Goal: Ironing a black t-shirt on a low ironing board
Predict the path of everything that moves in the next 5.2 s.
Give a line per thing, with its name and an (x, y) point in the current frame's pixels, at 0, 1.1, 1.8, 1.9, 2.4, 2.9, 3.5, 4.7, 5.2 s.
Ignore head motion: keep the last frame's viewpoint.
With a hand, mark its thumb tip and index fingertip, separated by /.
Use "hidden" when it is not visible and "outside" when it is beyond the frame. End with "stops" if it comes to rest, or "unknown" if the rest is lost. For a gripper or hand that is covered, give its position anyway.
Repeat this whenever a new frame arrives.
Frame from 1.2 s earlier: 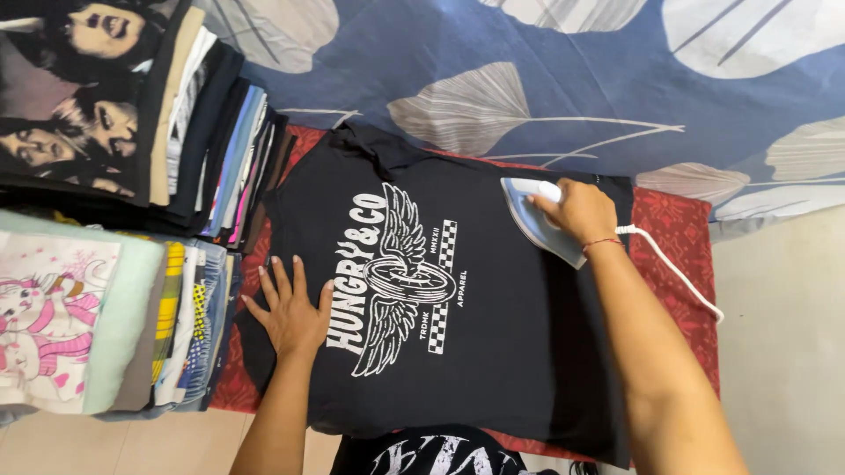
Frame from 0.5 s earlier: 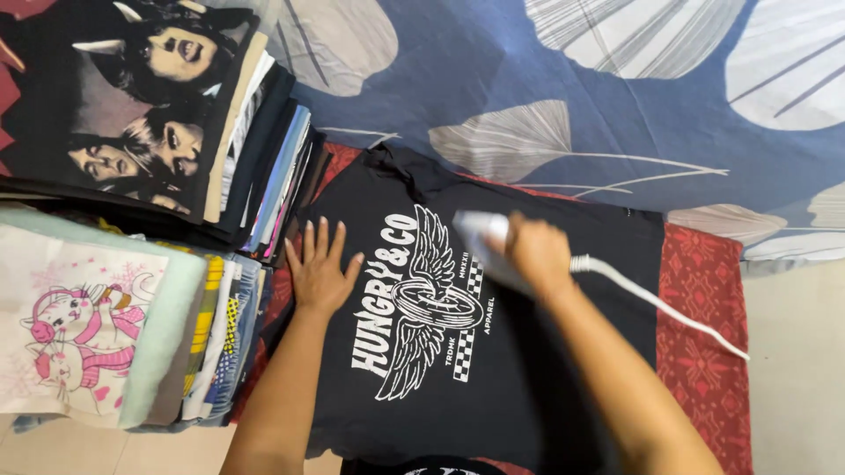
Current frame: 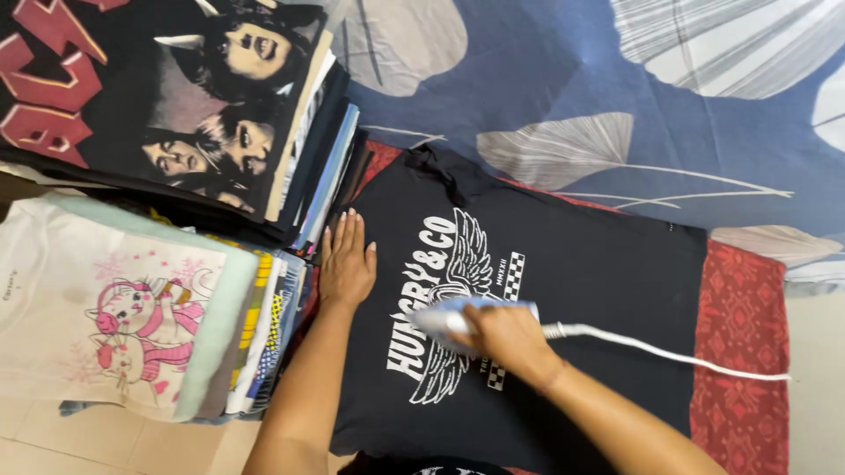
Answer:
light blue and white corded iron: (473, 326) (420, 259) (614, 313) (572, 313) (537, 254) (527, 264) (681, 286) (627, 411) (620, 467)
left hand: (373, 245)/(358, 217) (368, 241)/(355, 209) (380, 244)/(364, 214) (381, 243)/(366, 215) (380, 246)/(365, 218) (384, 243)/(370, 213) (384, 248)/(367, 217) (440, 347)/(441, 304) (424, 362)/(423, 318)
right hand: (460, 330)/(471, 312) (405, 249)/(432, 246) (614, 296)/(648, 311) (563, 300)/(592, 301) (527, 248)/(549, 241) (515, 257)/(541, 254) (690, 261)/(712, 284) (616, 412)/(644, 410) outside

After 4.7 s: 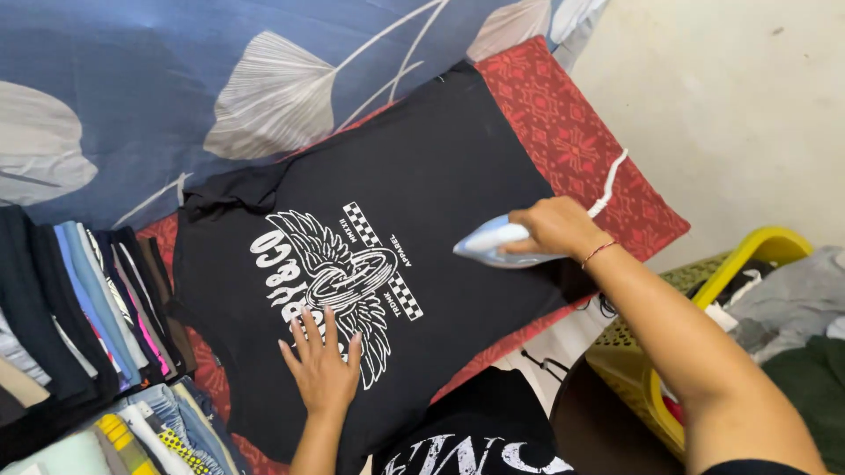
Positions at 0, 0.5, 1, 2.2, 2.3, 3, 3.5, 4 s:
light blue and white corded iron: (512, 243) (545, 283) (533, 288) (533, 237) (531, 222) (474, 204) (358, 258) (338, 406)
left hand: (354, 336)/(322, 307) (354, 360)/(321, 330) (353, 359)/(320, 328) (353, 364)/(317, 333) (354, 366)/(317, 336) (356, 363)/(318, 333) (346, 370)/(309, 346) (306, 454)/(266, 440)
right hand: (504, 252)/(523, 229) (546, 296)/(567, 271) (530, 303)/(553, 281) (525, 225)/(555, 225) (522, 209)/(552, 210) (472, 211)/(489, 180) (344, 269)/(366, 241) (335, 428)/(336, 392)

